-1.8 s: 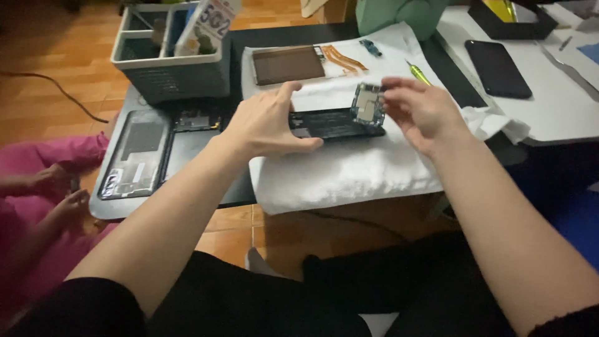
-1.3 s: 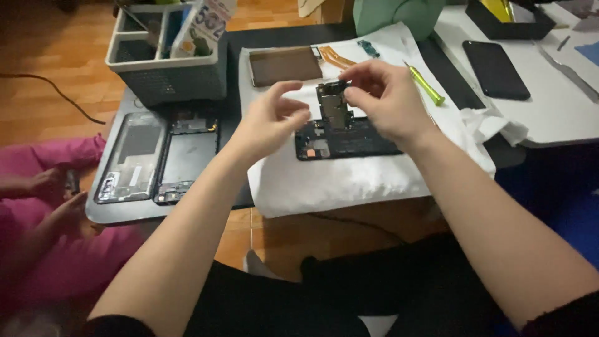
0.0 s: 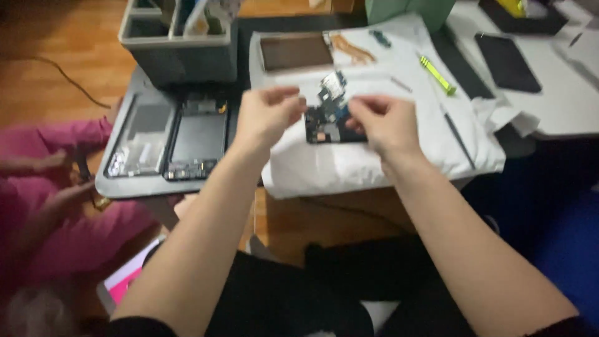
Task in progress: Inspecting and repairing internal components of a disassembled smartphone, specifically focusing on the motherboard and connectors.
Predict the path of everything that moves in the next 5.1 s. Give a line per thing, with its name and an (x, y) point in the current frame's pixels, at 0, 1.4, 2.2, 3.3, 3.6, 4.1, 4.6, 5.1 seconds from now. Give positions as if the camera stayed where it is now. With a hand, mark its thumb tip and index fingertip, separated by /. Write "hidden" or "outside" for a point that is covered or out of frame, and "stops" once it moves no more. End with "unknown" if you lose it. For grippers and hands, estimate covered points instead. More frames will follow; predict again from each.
phone motherboard with metal shields: (333, 92) (322, 125) stops
black phone chassis: (343, 125) (343, 125) (343, 125) (343, 125) (343, 125) (370, 127) (366, 128) (360, 129)
left hand: (301, 105)/(299, 92) (318, 117)/(317, 107) (288, 120)/(305, 113) (306, 134)/(311, 112) (311, 137)/(310, 111) (336, 135)/(331, 100) (338, 140)/(332, 105) (341, 142)/(330, 108)
right hand: (350, 106)/(352, 102) (326, 138)/(335, 129) (334, 139)/(336, 126) (318, 136)/(321, 119) (316, 137)/(322, 119) (404, 119)/(407, 111) (392, 124)/(415, 110) (392, 121)/(408, 115)

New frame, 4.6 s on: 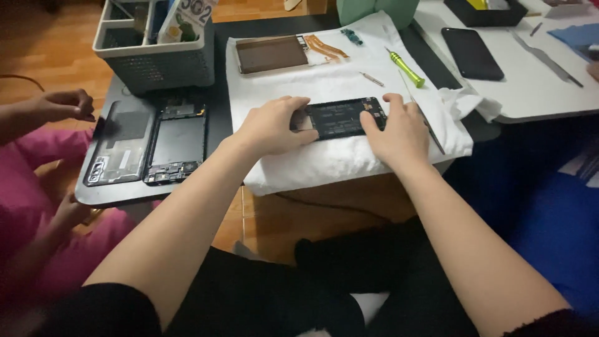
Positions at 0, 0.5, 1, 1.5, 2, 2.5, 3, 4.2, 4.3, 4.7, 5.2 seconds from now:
small dark hair clip: hidden hidden hidden hidden hidden hidden hidden (228, 81) (231, 78) (209, 70) (182, 61)
left hand: (314, 133)/(307, 100) (317, 135)/(305, 103) (249, 98)/(246, 89) (96, 147)/(119, 109) (104, 121)/(109, 92) (105, 106)/(108, 91) (86, 107)/(102, 96) (204, 70)/(238, 68) (207, 64)/(237, 66) (173, 47)/(189, 51) (157, 32)/(169, 51)
right hand: (366, 115)/(387, 100) (365, 113)/(381, 106) (371, 109)/(384, 100) (349, 99)/(339, 95) (346, 103)/(335, 106) (350, 102)/(338, 103) (355, 101)/(345, 102) (328, 107)/(315, 105) (327, 107)/(314, 104) (334, 103)/(320, 100) (345, 103)/(332, 99)

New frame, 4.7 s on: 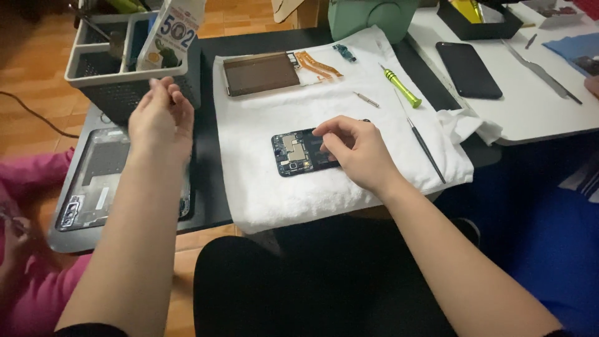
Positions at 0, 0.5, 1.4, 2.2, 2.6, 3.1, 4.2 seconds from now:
small dark hair clip: (192, 103) (163, 92) (171, 66) stops
left hand: (152, 80)/(171, 81) (134, 64)/(150, 81) (166, 75)/(167, 60) (276, 136)/(278, 123) (274, 92)/(323, 90) (309, 95)/(347, 90) (278, 112)/(282, 113)
right hand: (328, 137)/(313, 133) (340, 136)/(325, 132) (348, 128)/(334, 128) (383, 126)/(367, 117) (302, 138)/(296, 94) (336, 111)/(327, 79) (355, 66)/(351, 65)

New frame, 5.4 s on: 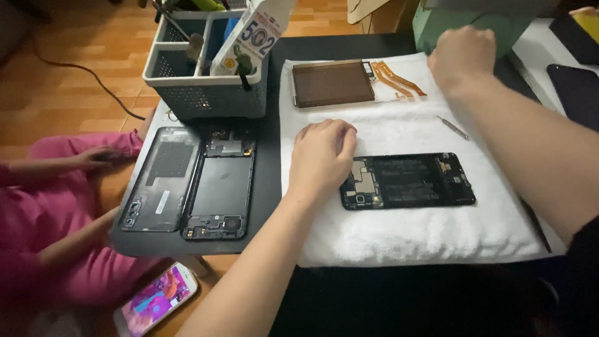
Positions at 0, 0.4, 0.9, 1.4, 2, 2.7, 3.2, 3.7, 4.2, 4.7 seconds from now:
small blue-green circuit board: hidden (426, 92) (403, 148) (341, 137) (341, 155) (347, 159) (345, 158) (345, 145) (342, 142) (351, 152)
thin black-handled pry tool: (533, 223) (533, 223) (533, 223) (533, 223) (508, 189) (461, 207) (457, 209) (474, 203) (482, 197) (484, 190)
left hand: (349, 133)/(352, 140) (376, 124)/(371, 122) (408, 163)/(411, 158) (335, 148)/(331, 124) (325, 145)/(337, 142) (336, 153)/(346, 143) (335, 155)/(343, 141) (339, 161)/(334, 134) (335, 148)/(341, 135) (351, 160)/(354, 137)
right hand: (442, 55)/(448, 67) (435, 102)/(432, 113) (521, 169)/(522, 167) (550, 161)/(520, 137) (452, 166)/(429, 169) (409, 188)/(412, 185) (408, 191)/(410, 188) (425, 181)/(431, 174) (442, 174)/(439, 169) (455, 166)/(453, 171)

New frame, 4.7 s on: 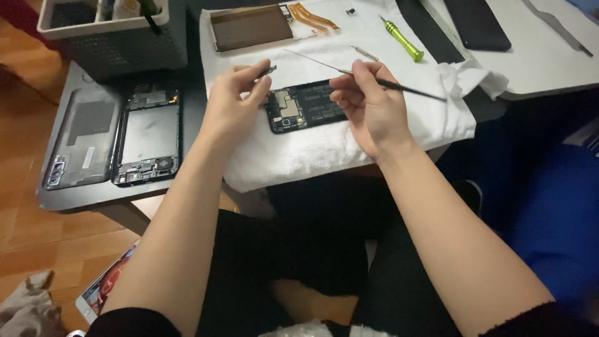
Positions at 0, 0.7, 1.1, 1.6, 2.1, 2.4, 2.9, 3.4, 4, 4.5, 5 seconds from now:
small blue-green circuit board: (267, 72) (265, 86) (269, 90) (270, 94) stops
thin black-handled pry tool: (379, 82) (379, 80) (372, 81) (363, 85) (363, 84) (363, 86) (392, 79) (395, 82) stops
left hand: (267, 79)/(270, 61) (276, 96)/(269, 65) (279, 98)/(270, 69) (279, 102)/(271, 74) stops
right hand: (354, 66)/(355, 72) (356, 63)/(359, 81) (343, 67)/(351, 83) (332, 75)/(337, 85) (331, 75)/(337, 83) (332, 75)/(338, 86) (360, 64)/(361, 78) (368, 68)/(368, 83) (370, 68)/(371, 84) (367, 70)/(368, 83) (366, 70)/(369, 84)

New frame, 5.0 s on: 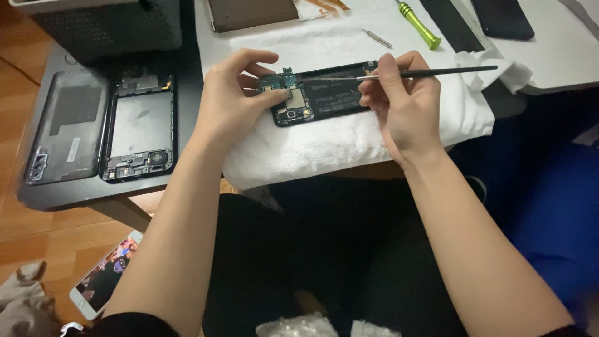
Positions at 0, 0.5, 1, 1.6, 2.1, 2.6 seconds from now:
thin black-handled pry tool: (414, 74) (414, 74) (413, 74) (401, 76) (388, 82) (443, 56)
right hand: (382, 58)/(384, 74) (387, 55)/(385, 71) (384, 57)/(387, 74) (373, 62)/(374, 73) (356, 74)/(359, 82) (422, 62)/(417, 58)

